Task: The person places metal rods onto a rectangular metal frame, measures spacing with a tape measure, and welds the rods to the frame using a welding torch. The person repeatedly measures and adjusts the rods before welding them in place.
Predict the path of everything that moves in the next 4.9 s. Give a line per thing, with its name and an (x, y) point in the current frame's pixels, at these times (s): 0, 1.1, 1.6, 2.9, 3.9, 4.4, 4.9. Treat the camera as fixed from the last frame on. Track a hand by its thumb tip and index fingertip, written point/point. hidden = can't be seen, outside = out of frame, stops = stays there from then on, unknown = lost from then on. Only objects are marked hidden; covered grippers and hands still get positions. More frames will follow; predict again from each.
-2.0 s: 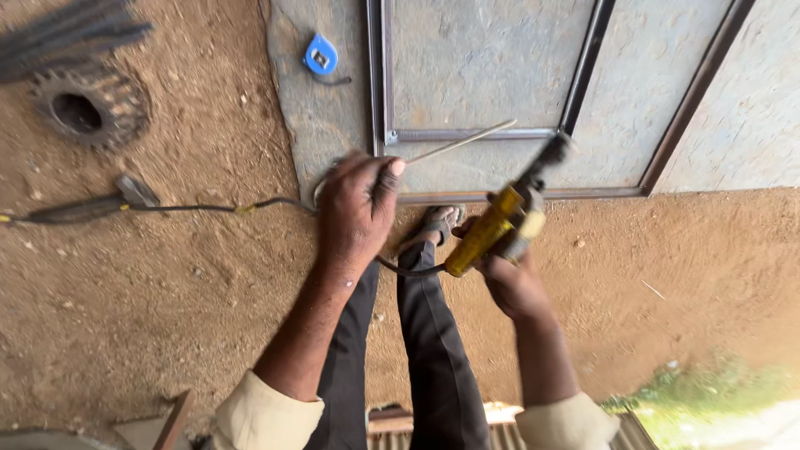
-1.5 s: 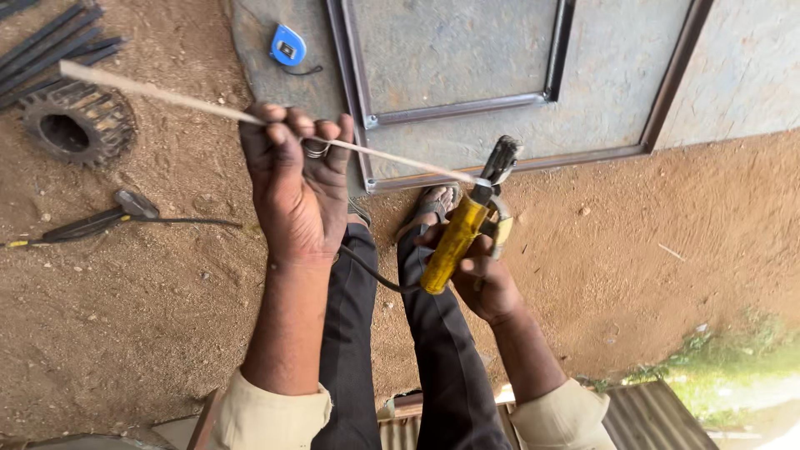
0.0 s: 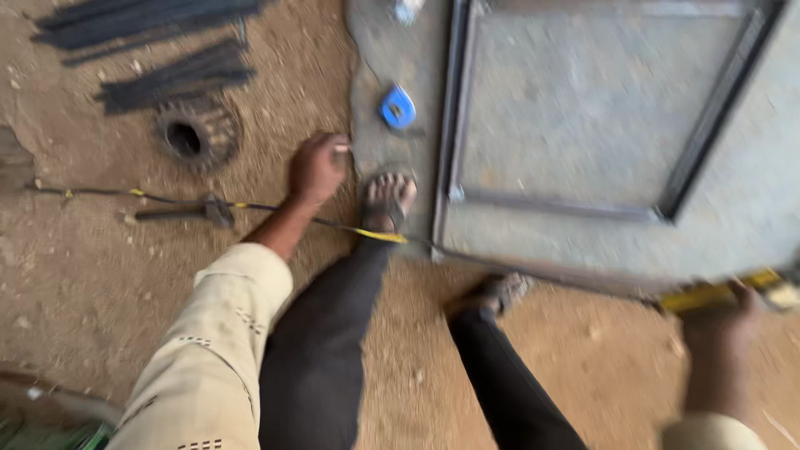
yellow electrode holder: (731, 291) (683, 232) stops
left hand: (340, 151)/(345, 140) (217, 58)/(220, 25) (209, 58)/(208, 28) outside (448, 103)/(457, 90) (539, 128)/(540, 110) (571, 105)/(555, 98)

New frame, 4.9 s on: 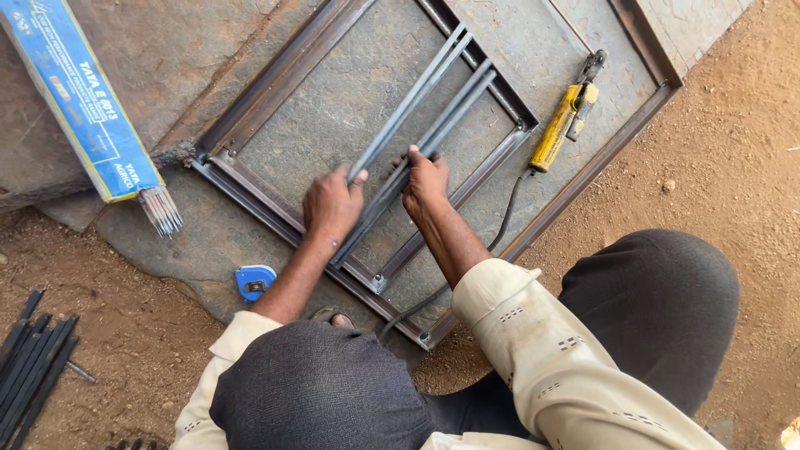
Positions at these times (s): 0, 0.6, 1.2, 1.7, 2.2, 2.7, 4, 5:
square metal rod: (398, 106) (329, 71) (326, 81) (282, 158) stops
square metal rod: (406, 108) (350, 77) (337, 79) (372, 99) (374, 104) (330, 155) stops
square metal rod: hidden hidden hidden hidden hidden hidden (419, 140) (373, 186)
left hand: (366, 173)/(354, 177) (310, 139)/(301, 136) (305, 139)/(298, 129) (335, 157)/(328, 144) (339, 161)/(331, 145) (363, 182)/(357, 161) (374, 198)/(364, 190) (369, 226)/(362, 221)
right hand: (414, 146)/(415, 147) (412, 152)/(419, 154) (410, 154)/(417, 156) (413, 152)/(419, 155) (412, 150)/(418, 152) (434, 150)/(435, 151) (441, 141)/(443, 143) (421, 156)/(429, 159)

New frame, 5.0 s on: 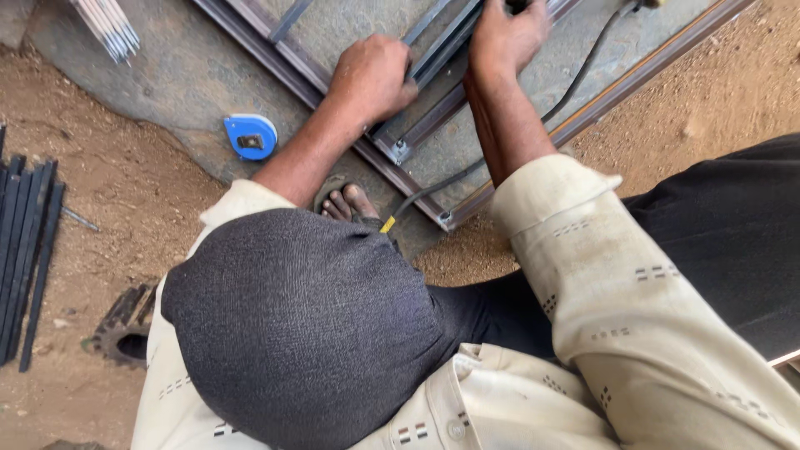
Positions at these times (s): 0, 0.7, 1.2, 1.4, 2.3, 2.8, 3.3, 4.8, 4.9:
square metal rod: (289, 19) (289, 19) (289, 19) (289, 19) outside outside outside outside outside
square metal rod: (428, 19) (459, 7) outside outside outside stops
left hand: (408, 87)/(399, 77) (403, 76)/(392, 64) (385, 47)/(379, 24) (378, 31)/(373, 11) outside (35, 82)/(60, 93) (8, 86)/(67, 113) outside outside
right hand: outside (507, 12)/(539, 8) outside outside outside outside outside outside outside

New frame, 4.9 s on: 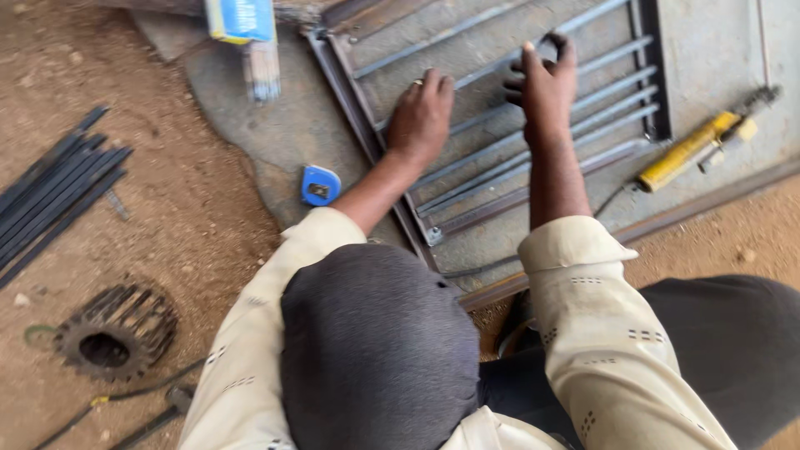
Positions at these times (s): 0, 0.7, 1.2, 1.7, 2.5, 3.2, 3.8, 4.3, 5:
square metal rod: (438, 37) (438, 37) (438, 37) (438, 37) (438, 37) (438, 37) (452, 35) (485, 30) (500, 70)
square metal rod: (500, 64) (467, 125) (467, 125) (467, 125) (498, 103) (495, 62) (511, 81) stops
square metal rod: (512, 106) (512, 106) (496, 139) (496, 133) (542, 148) stops
square metal rod: (539, 162) (562, 144) (568, 187) stops
left hand: (446, 96)/(447, 86) (478, 185)/(486, 176) (463, 166)/(452, 157) (452, 160)/(442, 155) (428, 119)/(428, 115) (399, 67)/(397, 58) (388, 54)/(383, 50) (402, 76)/(397, 50) (422, 105)/(418, 101)
right hand: (530, 48)/(556, 33) (558, 136)/(586, 132) unknown

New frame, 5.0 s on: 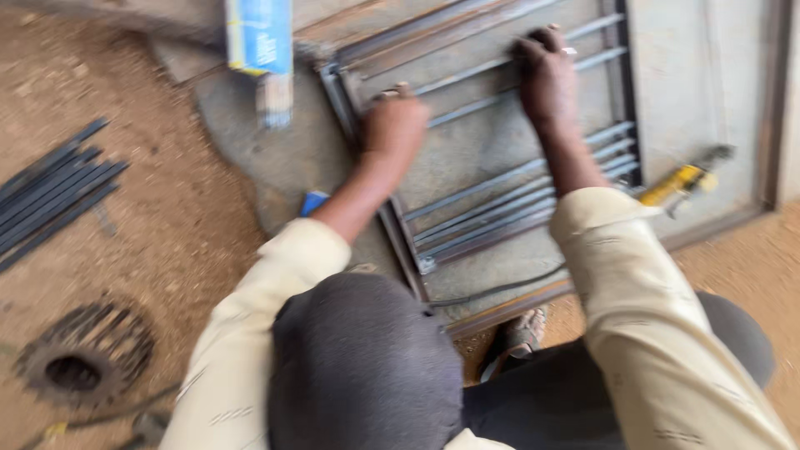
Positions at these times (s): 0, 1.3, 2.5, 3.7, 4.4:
square metal rod: (488, 65) (515, 39) stops
square metal rod: (515, 172) (551, 106) (560, 99) stops
square metal rod: (522, 190) (522, 190) (517, 158) (493, 133) (493, 133)
square metal rod: (526, 201) (526, 201) (526, 201) (507, 152) (500, 151)
square metal rod: (530, 212) (530, 212) (530, 212) (530, 212) (529, 181)
left hand: (407, 106)/(404, 102) (414, 163)/(416, 160) (430, 196)/(424, 193) (426, 195)/(424, 195) (438, 222)/(432, 213)
right hand: (532, 59)/(526, 37) (561, 74)/(603, 62) (566, 118)/(606, 115) (559, 127)/(580, 126) (559, 151)/(591, 148)

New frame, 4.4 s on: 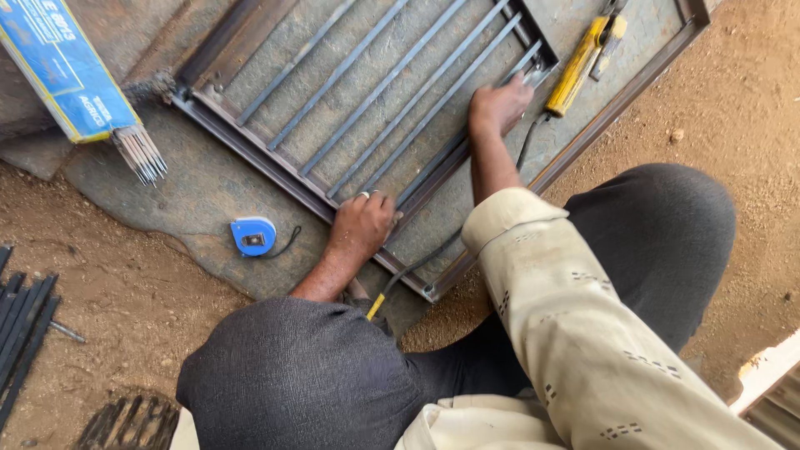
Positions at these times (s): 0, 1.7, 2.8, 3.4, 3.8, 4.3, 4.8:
blue tape measure: (252, 236) (252, 236) (252, 236) (252, 236) (252, 236) (252, 236) (280, 269)
square metal rod: (435, 111) (435, 111) (444, 118) (415, 235) (377, 386) stops
square metal rod: (456, 138) (367, 149) (43, 257) (51, 264) (76, 383) (75, 448) (75, 448)
left hand: (393, 209)/(384, 203) (318, 227)/(313, 203) (87, 264)/(87, 266) (104, 268)/(97, 271) (75, 354)/(95, 357) (173, 328)/(142, 319) (297, 278)/(270, 258)
right hand: (492, 87)/(523, 72) (407, 62)/(407, 61) (451, 97)/(501, 69) (470, 120)/(519, 107) (524, 118)/(545, 108) (520, 106)/(514, 87) (340, 248)/(317, 200)

